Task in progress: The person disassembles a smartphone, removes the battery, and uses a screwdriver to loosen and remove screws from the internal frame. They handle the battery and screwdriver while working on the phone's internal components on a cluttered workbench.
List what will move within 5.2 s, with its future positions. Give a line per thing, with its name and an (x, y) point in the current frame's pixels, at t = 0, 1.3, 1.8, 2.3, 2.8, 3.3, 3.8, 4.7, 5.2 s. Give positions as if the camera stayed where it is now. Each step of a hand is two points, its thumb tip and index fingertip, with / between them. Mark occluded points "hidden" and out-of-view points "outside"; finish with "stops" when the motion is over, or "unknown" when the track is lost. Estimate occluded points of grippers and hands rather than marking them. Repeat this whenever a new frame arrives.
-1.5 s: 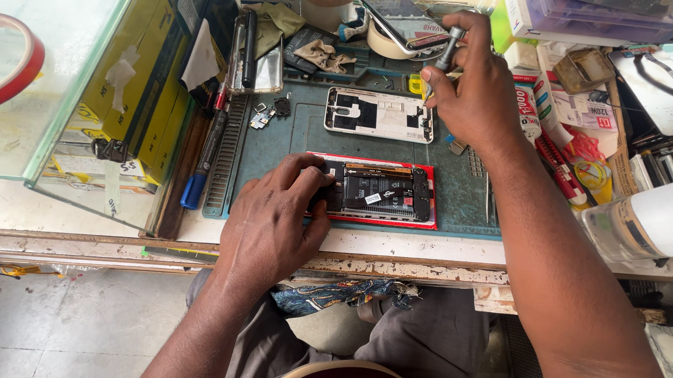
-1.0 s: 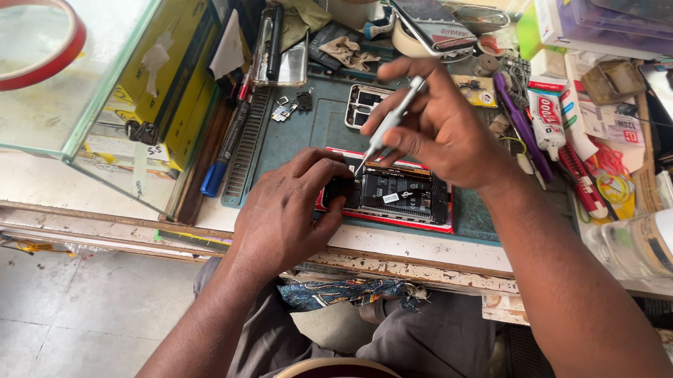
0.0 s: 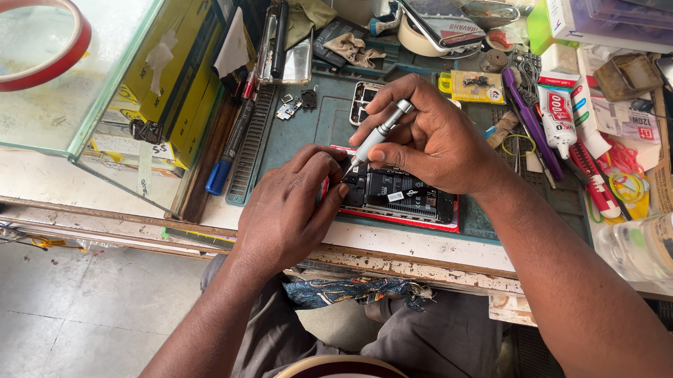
silver precision screwdriver: (374, 139) (374, 143) (372, 144) (379, 138) (375, 167) (370, 176) stops
left hand: (344, 188)/(333, 181) (343, 190)/(335, 183) (343, 189)/(336, 183) (345, 190)/(336, 181) (351, 202)/(335, 186) (348, 202)/(335, 182) (347, 203)/(340, 167) (350, 201)/(340, 160) (348, 200)/(336, 183)
right hand: (377, 151)/(375, 107) (374, 159)/(372, 115) (363, 163)/(367, 109) (375, 157)/(367, 87) (368, 185)/(345, 136) (367, 210)/(342, 152) (372, 206)/(344, 164) (374, 205)/(344, 158) (369, 209)/(344, 155)

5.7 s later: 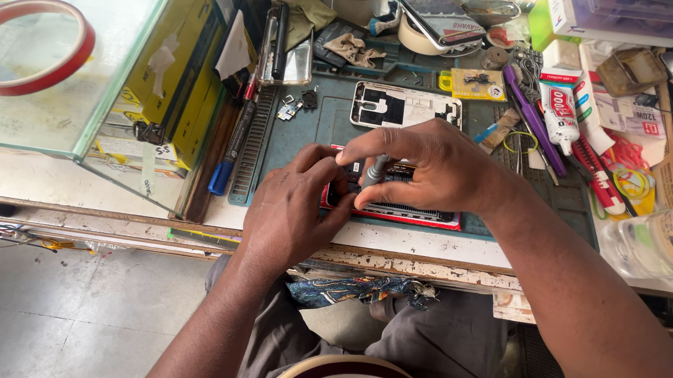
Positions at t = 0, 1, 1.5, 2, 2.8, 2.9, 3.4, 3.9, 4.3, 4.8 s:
silver precision screwdriver: (373, 175) (467, 63) (466, 67) (471, 65) (459, 65) (438, 77) (369, 142) stops
left hand: (350, 202)/(338, 183) (356, 205)/(335, 188) (356, 204)/(335, 188) (357, 205)/(334, 189) (357, 201)/(335, 189) (356, 200)/(334, 190) (346, 195)/(332, 182) (341, 191)/(334, 182) stops
right hand: (365, 209)/(343, 157) (448, 72)/(477, 12) (447, 70)/(473, 18) (451, 67)/(480, 14) (441, 74)/(472, 20) (421, 82)/(451, 25) (358, 166)/(372, 111) (358, 162)/(371, 109) (358, 161)/(368, 113) (360, 163)/(367, 118)

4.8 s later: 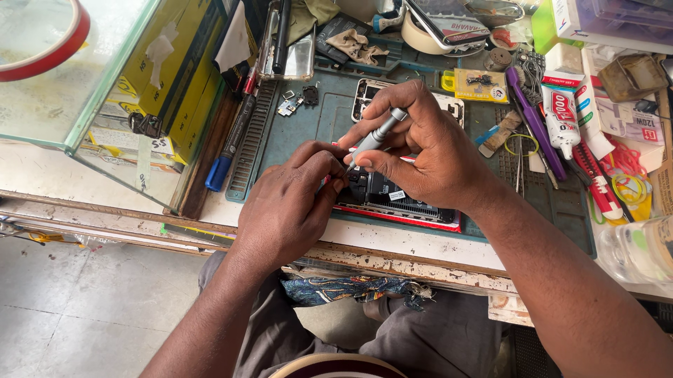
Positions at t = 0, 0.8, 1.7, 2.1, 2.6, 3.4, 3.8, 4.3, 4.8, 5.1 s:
silver precision screwdriver: (371, 142) (383, 136) (348, 166) (344, 166) (340, 171) (342, 167) (337, 173) (339, 175) (340, 174) (443, 75)
left hand: (340, 183)/(336, 176) (343, 193)/(338, 179) (344, 208)/(315, 104) (344, 212)/(310, 103) (349, 209)/(307, 103) (347, 207)/(310, 100) (341, 212)/(313, 111) (344, 210)/(317, 111) (341, 211)/(329, 122) (348, 203)/(342, 144)
right hand: (363, 159)/(372, 114) (369, 154)/(383, 99) (344, 186)/(346, 140) (339, 187)/(338, 143) (337, 200)/(324, 137) (333, 190)/(322, 132) (334, 196)/(312, 141) (336, 198)/(313, 146) (333, 201)/(313, 146) (429, 87)/(460, 20)

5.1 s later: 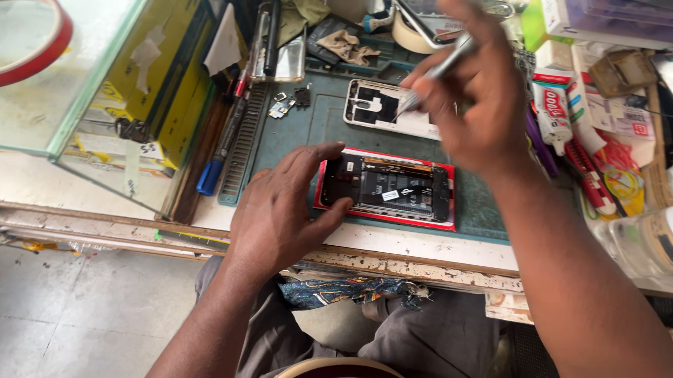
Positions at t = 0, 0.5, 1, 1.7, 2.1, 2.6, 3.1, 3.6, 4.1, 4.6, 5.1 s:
silver precision screwdriver: (433, 76) (478, 62) (456, 78) (465, 64) (461, 68) (451, 71) (445, 69) (375, 139) (369, 150) stops
left hand: (342, 204)/(335, 146) (345, 203)/(337, 149) (345, 202)/(335, 149) (344, 202)/(335, 148) (344, 202)/(335, 148) (344, 202)/(334, 150) (345, 203)/(335, 158) (340, 189)/(317, 178) (326, 184)/(317, 177) stops
right hand: (420, 88)/(449, 22) (467, 56)/(485, 11) (443, 75)/(451, 35) (442, 67)/(467, 12) (439, 73)/(458, 20) (430, 76)/(448, 26) (422, 71)/(448, 19) (364, 159)/(373, 115) (360, 170)/(365, 133) (358, 173)/(361, 135) (356, 171)/(360, 130)

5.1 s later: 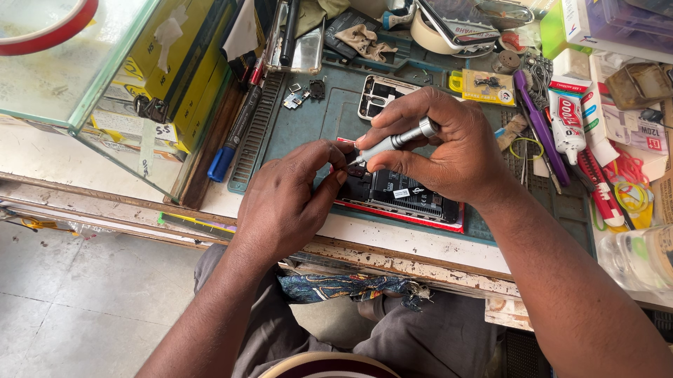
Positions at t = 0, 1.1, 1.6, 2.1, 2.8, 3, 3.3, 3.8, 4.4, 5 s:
silver precision screwdriver: (386, 145) (379, 139) (385, 113) (378, 115) (364, 105) stops
left hand: (340, 176)/(339, 170) (348, 184)/(346, 160) (376, 216)/(355, 170) (378, 217)/(356, 171) (374, 212)/(357, 172) stops
right hand: (376, 164)/(383, 124) (376, 154)/(380, 98) (376, 123)/(395, 77) (369, 126)/(379, 75) (362, 128)/(344, 69) (348, 129)/(344, 69) (335, 133)/(334, 72) (352, 128)/(347, 70) (341, 134)/(342, 73) (351, 128)/(352, 65)

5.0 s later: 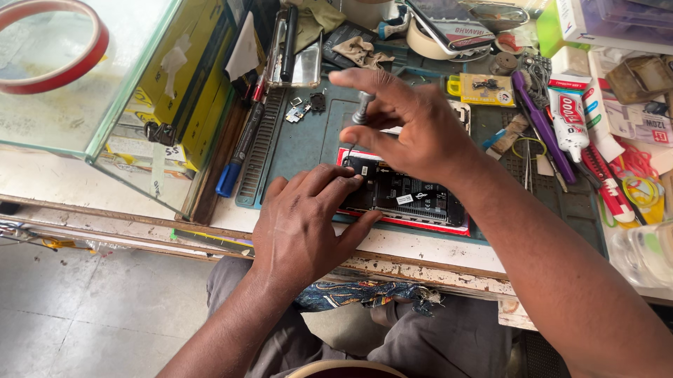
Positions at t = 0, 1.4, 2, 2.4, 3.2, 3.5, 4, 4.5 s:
silver precision screwdriver: (359, 119) (469, 70) (461, 85) (428, 92) (370, 136) stops
left hand: (375, 218)/(354, 183) (373, 217)/(354, 182) (373, 218)/(354, 183) (365, 204)/(350, 178) (343, 196)/(345, 183) (343, 194)/(344, 182) (335, 183)/(337, 177) (333, 180)/(332, 180)
right hand: (346, 139)/(343, 79) (456, 78)/(468, 23) (445, 94)/(449, 43) (414, 100)/(422, 39) (361, 153)/(360, 94) (359, 155)/(358, 95) (366, 147)/(367, 87) (366, 150)/(370, 96)

